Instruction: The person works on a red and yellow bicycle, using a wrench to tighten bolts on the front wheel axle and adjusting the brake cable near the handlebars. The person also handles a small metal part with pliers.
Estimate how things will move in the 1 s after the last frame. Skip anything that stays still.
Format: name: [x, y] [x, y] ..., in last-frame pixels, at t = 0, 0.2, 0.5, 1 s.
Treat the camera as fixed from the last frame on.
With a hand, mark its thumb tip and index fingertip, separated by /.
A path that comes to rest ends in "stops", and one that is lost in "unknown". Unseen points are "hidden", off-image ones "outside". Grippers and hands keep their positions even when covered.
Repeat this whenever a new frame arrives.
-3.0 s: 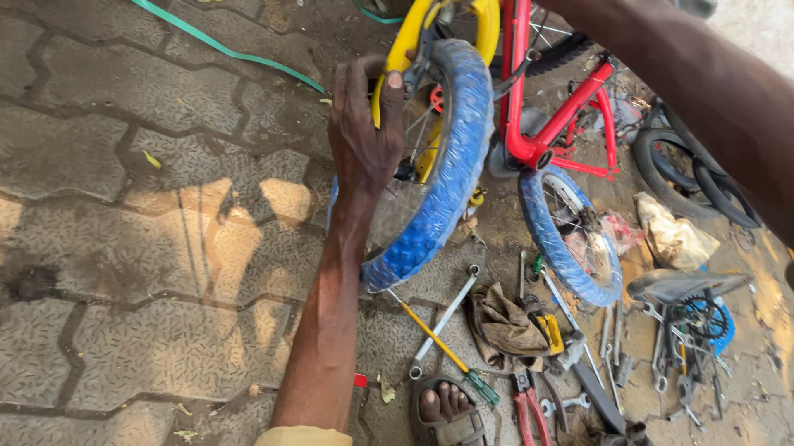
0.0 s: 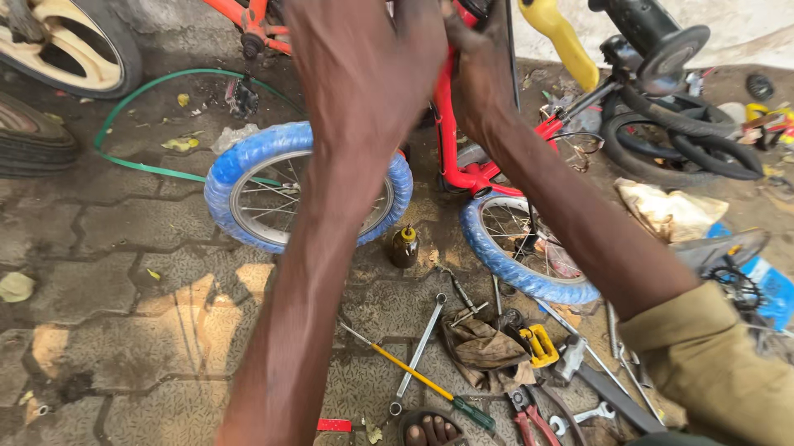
red and yellow child's bicycle: [444, 130] [457, 122] [452, 153] [511, 150]
left hand: outside/[396, 3] outside outside outside
right hand: [448, 14]/outside [443, 25]/outside [418, 62]/[440, 10] [430, 56]/[435, 34]

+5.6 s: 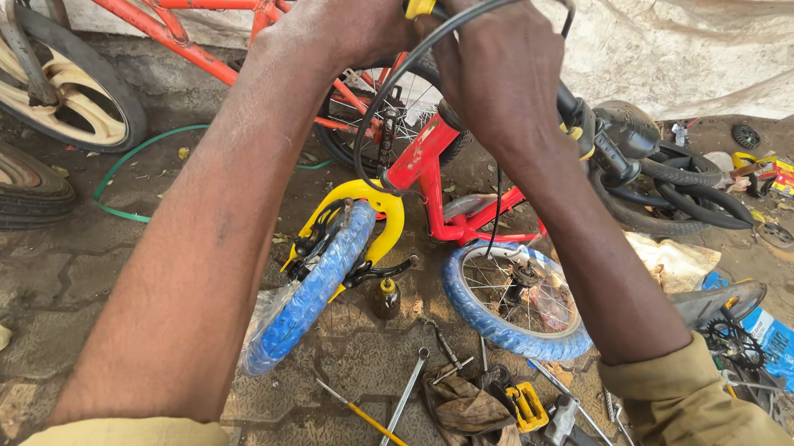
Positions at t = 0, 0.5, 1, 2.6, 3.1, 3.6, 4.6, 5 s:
black brake cable: [498, 211] [497, 210] [498, 211] [505, 188] [502, 207] [508, 205] [526, 239] [534, 253]
right hand: [442, 34]/[449, 18] [447, 39]/[457, 15] [454, 37]/[464, 15] [446, 50]/[454, 21] [455, 28]/[464, 21] [449, 40]/[461, 9] [482, 57]/[494, 54] [486, 95]/[495, 65]

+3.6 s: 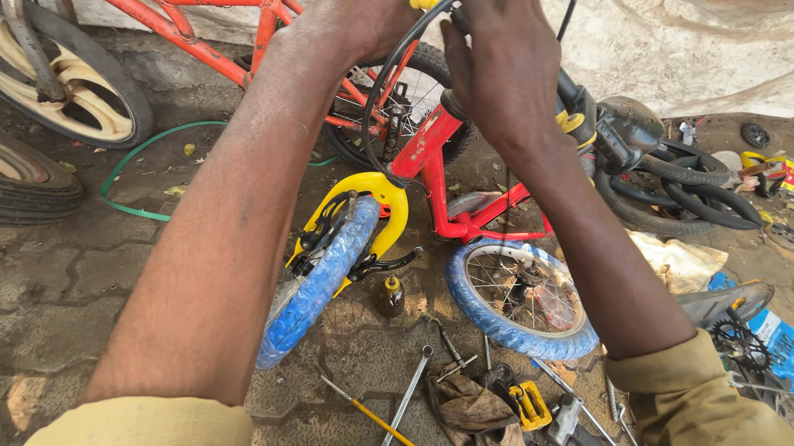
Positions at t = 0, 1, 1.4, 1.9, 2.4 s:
black brake cable: [507, 198] [526, 232] [533, 245] [498, 186] [489, 172]
left hand: [408, 13]/[394, 12] [425, 35]/[429, 3] [425, 30]/outside [408, 28]/[415, 1] unknown
right hand: [449, 34]/[462, 3] [482, 51]/[494, 48] [486, 89]/[495, 59] [456, 57]/outside [447, 27]/[449, 13]

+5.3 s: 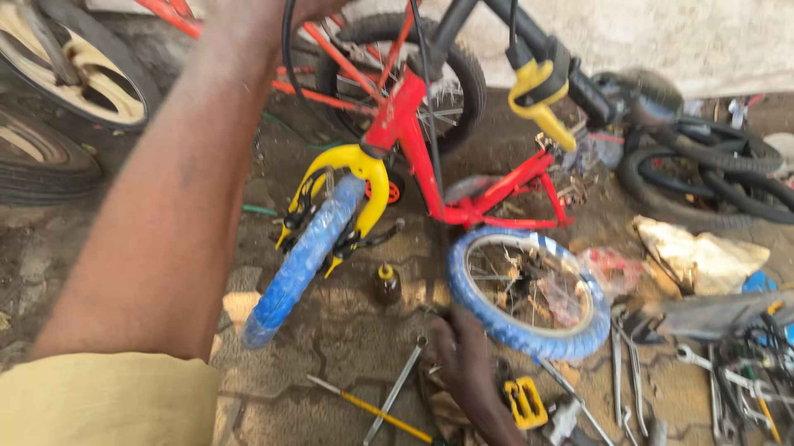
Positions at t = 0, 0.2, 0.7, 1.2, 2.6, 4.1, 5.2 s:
red and yellow child's bicycle: [416, 155] [407, 154] [407, 150] [402, 128] [412, 213] stops
black brake cable: [437, 173] [441, 190] [417, 200] [413, 183] [395, 199] [403, 234] [383, 192]
thin wire with small metal fitting: hidden hidden hidden hidden [408, 276] [416, 250] [403, 268]
left hand: [357, 8]/[327, 0] [356, 5]/outside [316, 13]/[288, 17] [310, 37]/[283, 46] [390, 117]/[402, 120] [372, 138]/[382, 180] [369, 123]/[371, 137]
right hand: [435, 321]/[437, 321] [459, 346]/[448, 356] [382, 330]/[378, 338] [391, 292]/[385, 306] [429, 247]/[404, 248] [430, 253]/[413, 252] [418, 276]/[401, 295]

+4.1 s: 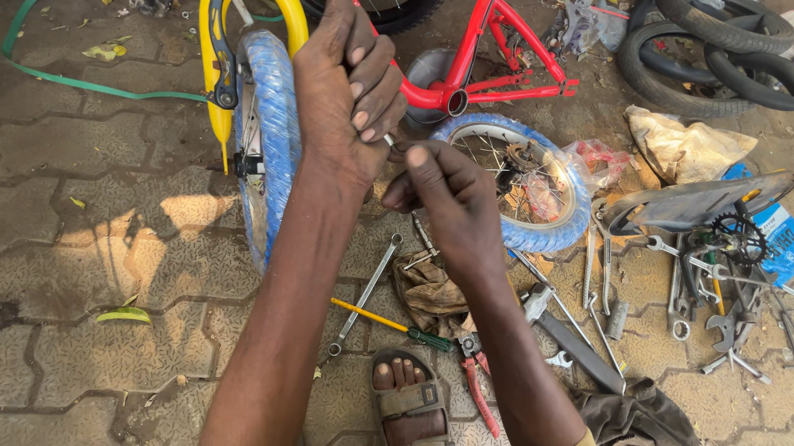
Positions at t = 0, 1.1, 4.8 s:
black brake cable: [382, 130] [358, 81] hidden
thin wire with small metal fitting: [399, 151] [384, 173] [419, 203]
left hand: outside/[351, 54] outside/[336, 1] unknown
right hand: [416, 154]/[396, 154] [403, 182]/[383, 205] [428, 174]/[409, 173]

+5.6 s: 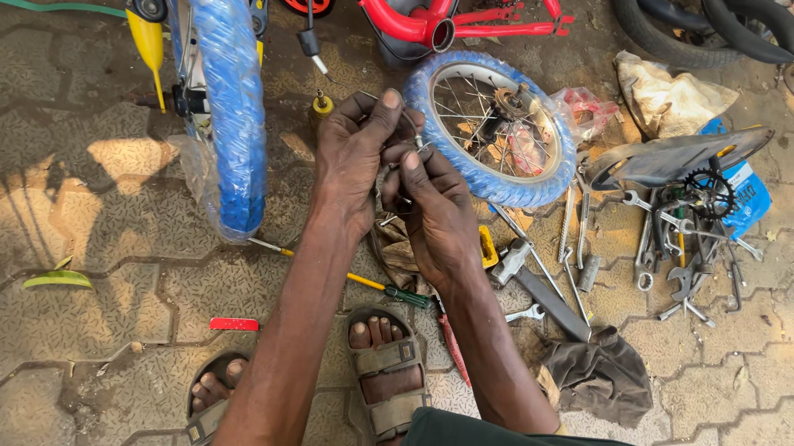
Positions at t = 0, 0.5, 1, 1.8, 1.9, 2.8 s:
thin wire with small metal fitting: [418, 142] [392, 143] [411, 127] [428, 144] [440, 145] [441, 154]
left hand: [392, 94]/[397, 116] [362, 89]/[370, 107] [366, 107]/[312, 86] [405, 119]/[410, 123] [412, 120]/[417, 121] [421, 140]/[423, 140]
right hand: [410, 160]/[391, 163] [402, 178]/[390, 189] [410, 164]/[399, 175] [449, 141]/[427, 158] [458, 144]/[431, 163] [442, 173]/[435, 191]

